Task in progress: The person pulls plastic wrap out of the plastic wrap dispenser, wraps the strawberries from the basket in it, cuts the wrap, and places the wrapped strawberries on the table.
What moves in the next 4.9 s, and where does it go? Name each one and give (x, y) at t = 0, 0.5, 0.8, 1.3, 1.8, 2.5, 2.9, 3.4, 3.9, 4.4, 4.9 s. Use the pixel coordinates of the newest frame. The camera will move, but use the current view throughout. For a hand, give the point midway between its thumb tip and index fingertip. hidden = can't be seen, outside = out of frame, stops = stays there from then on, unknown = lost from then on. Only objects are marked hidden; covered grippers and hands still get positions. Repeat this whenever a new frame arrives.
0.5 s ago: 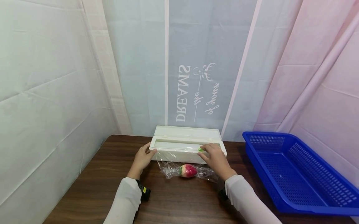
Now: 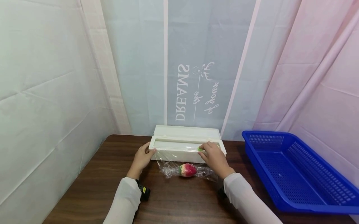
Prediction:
green slide cutter: (200, 149) (199, 150) (197, 149) (195, 149) (194, 149) stops
right hand: (202, 153) (200, 152) (200, 152) (199, 152) (198, 152) (197, 151) (196, 152) (194, 153) stops

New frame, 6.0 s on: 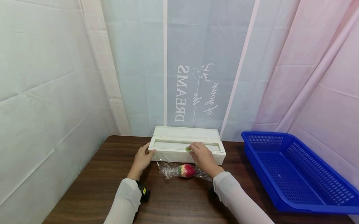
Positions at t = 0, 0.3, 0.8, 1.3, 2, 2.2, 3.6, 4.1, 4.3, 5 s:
green slide cutter: (188, 150) (187, 150) (186, 150) (185, 149) (182, 149) (182, 149) (180, 149) stops
right hand: (191, 152) (190, 152) (190, 152) (189, 152) (188, 151) (188, 151) (181, 154) stops

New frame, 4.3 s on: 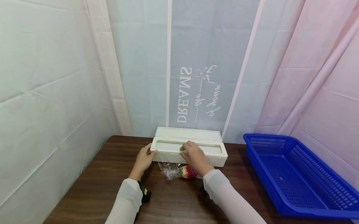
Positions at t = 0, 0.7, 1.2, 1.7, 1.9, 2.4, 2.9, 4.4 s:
green slide cutter: (182, 150) (179, 150) (177, 149) (176, 149) (175, 149) (174, 149) (172, 149) (170, 149)
right hand: (182, 153) (181, 153) (180, 153) (180, 152) (180, 152) (179, 151) (179, 151) (173, 152)

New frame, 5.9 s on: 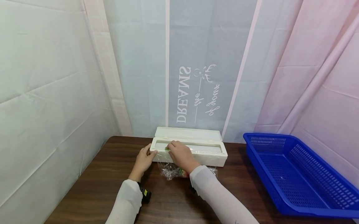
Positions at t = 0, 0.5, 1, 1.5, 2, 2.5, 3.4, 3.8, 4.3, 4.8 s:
green slide cutter: (167, 149) (165, 149) (162, 149) (161, 149) (161, 148) (161, 148) (158, 148) (157, 148) stops
right hand: (169, 152) (168, 152) (167, 151) (166, 151) (163, 152) (163, 152) (162, 151) (161, 151) (161, 151) (157, 152)

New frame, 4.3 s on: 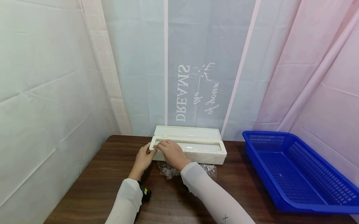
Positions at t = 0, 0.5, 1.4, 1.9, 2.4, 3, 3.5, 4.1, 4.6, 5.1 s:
strawberry in clear plastic wrap: (178, 172) (178, 172) (178, 172) (178, 172) (178, 172) (178, 172) (178, 172) (190, 168) (189, 170) (189, 174)
left hand: (155, 147) (155, 146) (154, 146) (155, 144) (157, 140) (181, 153) (186, 161) (186, 168) (186, 172) (186, 176)
right hand: (160, 150) (157, 150) (162, 148) (178, 146) (187, 149) (188, 158) (191, 164) (190, 170) (190, 173) (190, 177)

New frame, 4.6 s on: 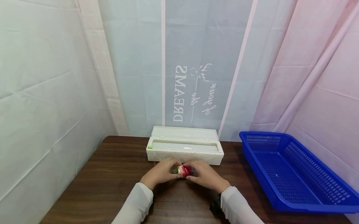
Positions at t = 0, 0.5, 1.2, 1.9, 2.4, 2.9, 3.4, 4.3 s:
left hand: (183, 173) (183, 177) (182, 178) (178, 177) (185, 176) (185, 177) stops

